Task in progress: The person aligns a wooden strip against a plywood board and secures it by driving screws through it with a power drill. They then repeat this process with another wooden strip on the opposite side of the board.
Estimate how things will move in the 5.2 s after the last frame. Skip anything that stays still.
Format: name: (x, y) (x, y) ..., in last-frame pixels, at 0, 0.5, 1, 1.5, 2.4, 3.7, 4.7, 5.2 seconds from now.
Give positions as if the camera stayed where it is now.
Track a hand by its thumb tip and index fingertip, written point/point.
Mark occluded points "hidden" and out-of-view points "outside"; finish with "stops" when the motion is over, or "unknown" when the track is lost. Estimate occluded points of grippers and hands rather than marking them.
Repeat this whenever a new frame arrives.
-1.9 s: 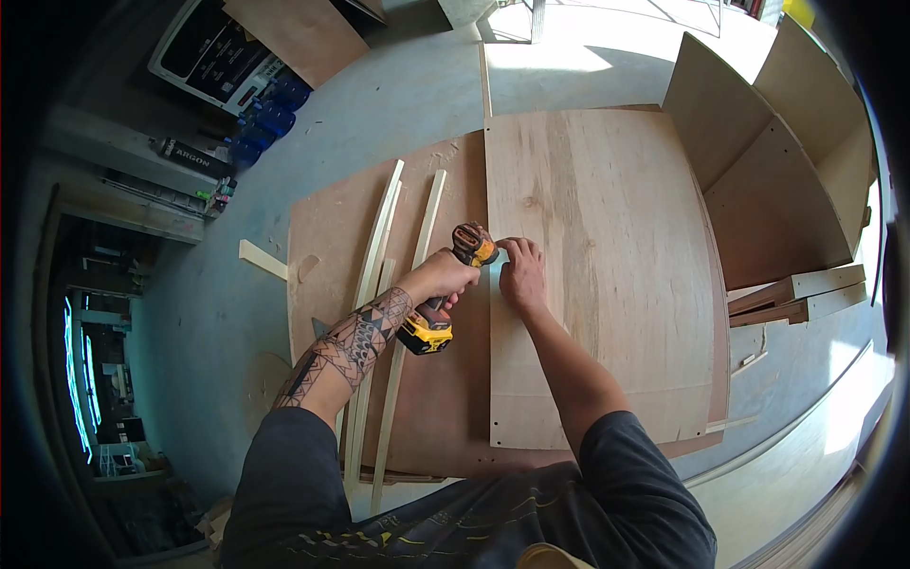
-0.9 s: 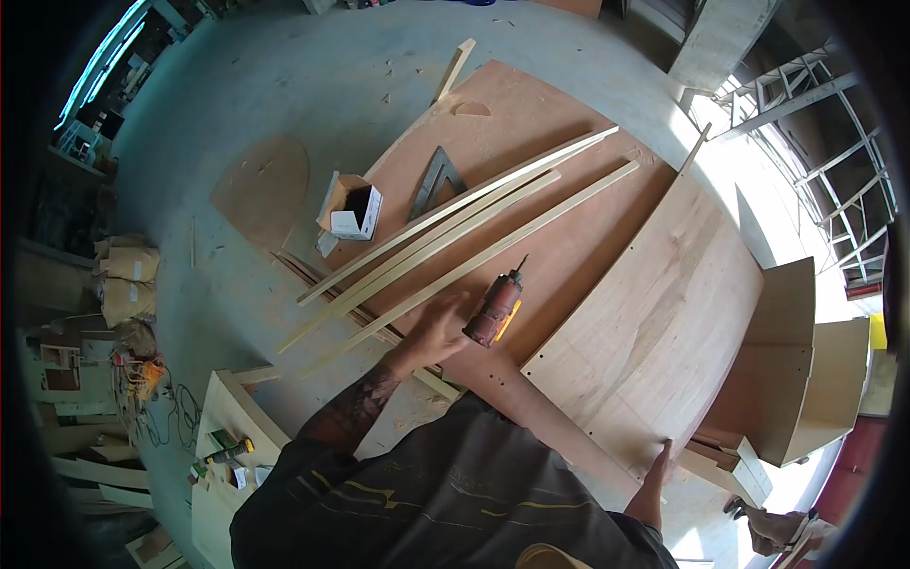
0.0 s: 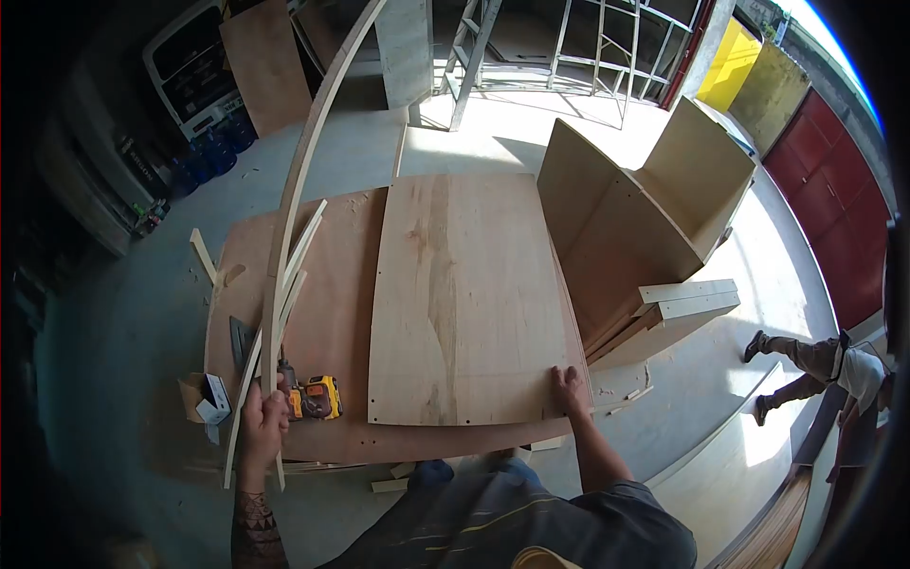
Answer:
long thin wooden strip: (289, 206) (546, 274) (534, 283) (543, 263) (549, 273) (510, 291) stops
light plywood board: (466, 296) (472, 292) (434, 288) (438, 290) (441, 312) stops
left hand: (277, 393)/(281, 381) (572, 335)/(566, 345) (370, 354)/(338, 347) (379, 364)/(361, 370) (435, 437)/(441, 442) (464, 421)/(480, 422) (472, 423)/(484, 422) (473, 426)/(486, 426)
right hand: (553, 368)/(565, 374) (592, 367)/(581, 369) (554, 367)/(562, 361) (549, 359)/(560, 351) (544, 372)/(549, 369) (532, 364)/(536, 346) (543, 355)/(545, 352) (535, 363)/(535, 363)

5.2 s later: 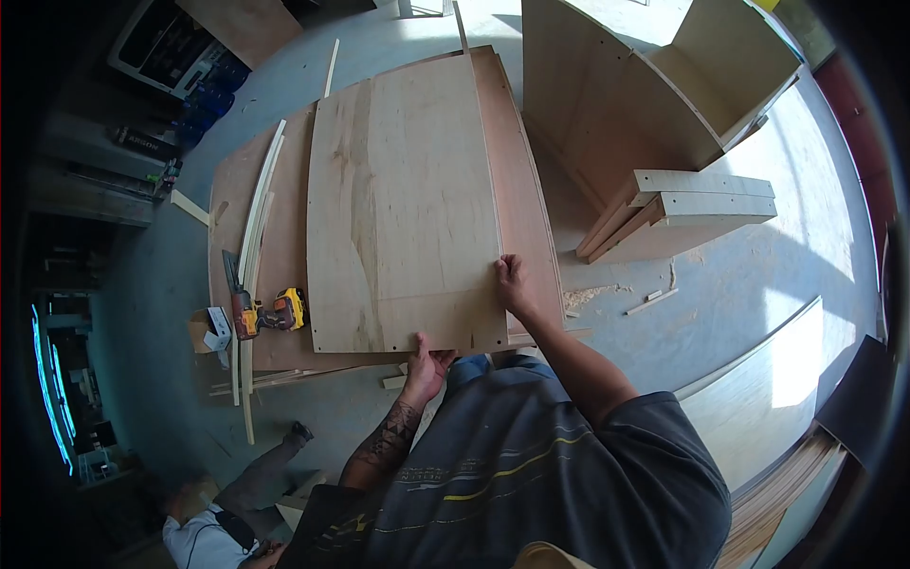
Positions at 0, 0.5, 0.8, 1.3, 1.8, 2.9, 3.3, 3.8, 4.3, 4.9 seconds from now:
long thin wooden strip: (489, 178) (491, 179) (494, 187) (492, 195) (491, 200) (487, 168) (490, 191) (492, 196) (493, 200) (488, 184)
right hand: (497, 259)/(500, 259) (497, 249)/(506, 240) (498, 258)/(503, 250) (492, 264)/(496, 255) (492, 268)/(495, 259) (506, 340)/(501, 323) stops

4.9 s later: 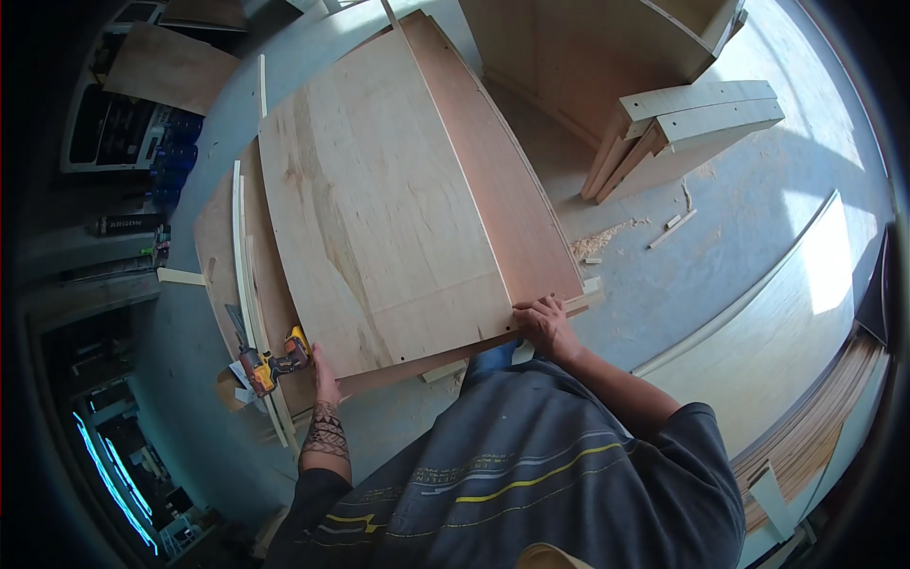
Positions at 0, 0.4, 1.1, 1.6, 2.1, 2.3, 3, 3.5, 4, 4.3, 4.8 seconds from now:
long thin wooden strip: (456, 161) (454, 158) (462, 173) (460, 165) (459, 161) (458, 161) (427, 104) (359, 64) (422, 110) (422, 117) (417, 140)
left hand: (315, 344)/(321, 348) (319, 337)/(322, 341) (491, 329)/(490, 291) (497, 334)/(513, 304) (498, 333)/(516, 304) (498, 333)/(517, 304) (500, 334)/(492, 302) (250, 398)/(240, 395) (236, 364)/(239, 364) (235, 373)/(241, 374) (236, 372)/(238, 371)
right hand: (521, 327)/(515, 316) (520, 323)/(513, 308) (520, 325)/(516, 313) (517, 325)/(521, 309) (520, 323)/(523, 311) (521, 323)/(522, 311) (515, 322)/(518, 311) (517, 305)/(531, 298) (530, 302)/(533, 301) (524, 307)/(529, 297) (508, 304)/(522, 289)

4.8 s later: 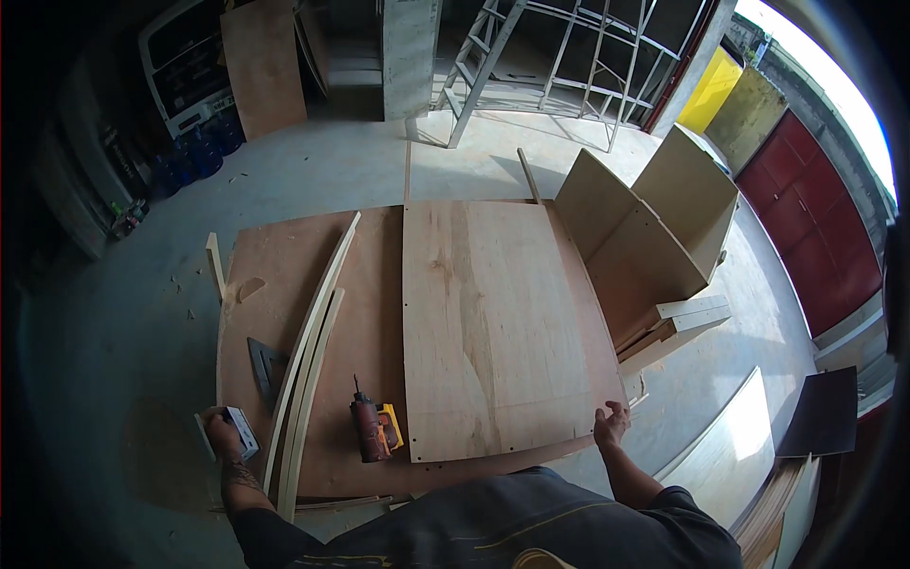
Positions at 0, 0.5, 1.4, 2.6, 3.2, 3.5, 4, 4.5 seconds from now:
yellow and red cordless drill: (374, 428) (374, 428) (374, 428) (600, 447) (601, 438) (605, 434) stops
left hand: (226, 419)/(225, 419) (219, 412)/(217, 414) (395, 463)/(357, 448) (614, 446)/(597, 446) (614, 440)/(598, 438) (618, 437)/(600, 434) stops
right hand: (600, 413)/(609, 404) (585, 400)/(590, 394) (495, 473)/(486, 480) (596, 424)/(595, 426) stops

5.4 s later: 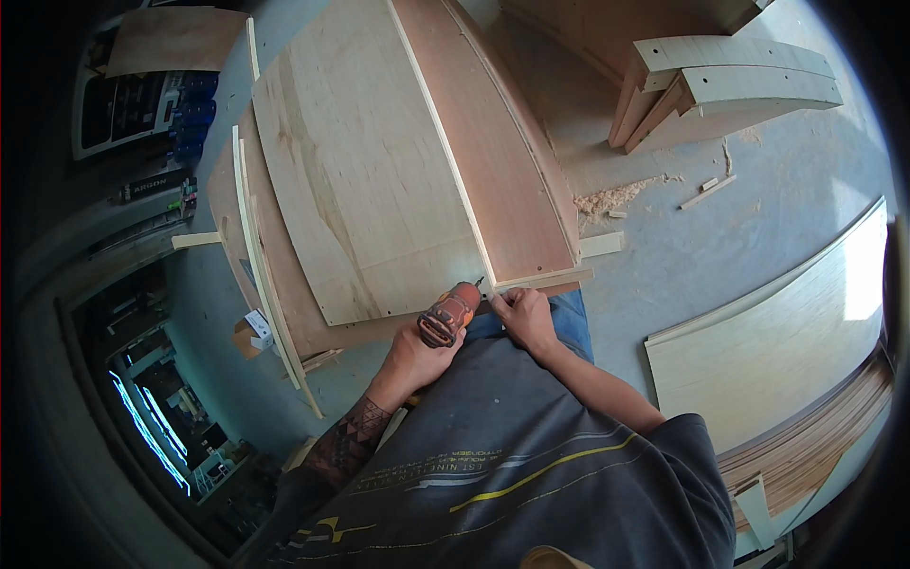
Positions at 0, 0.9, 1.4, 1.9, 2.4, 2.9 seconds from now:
yellow and red cordless drill: (445, 326) (449, 319) (446, 319) (400, 337) (352, 313) (351, 245)
long thin wooden strip: (446, 142) (448, 150) (446, 145) (423, 77) stops
small dark screw: hidden hidden hidden hidden (373, 246) (365, 153)
left hand: (461, 334)/(451, 321) (470, 323)/(461, 314) (468, 325)/(458, 319) (417, 347)/(412, 327) (356, 321)/(364, 303) (346, 233)/(360, 222)
right hand: (493, 295)/(509, 312) (495, 295)/(506, 309) (496, 295)/(506, 307) (477, 243)/(481, 238) (379, 238)/(376, 232) (366, 154)/(358, 157)

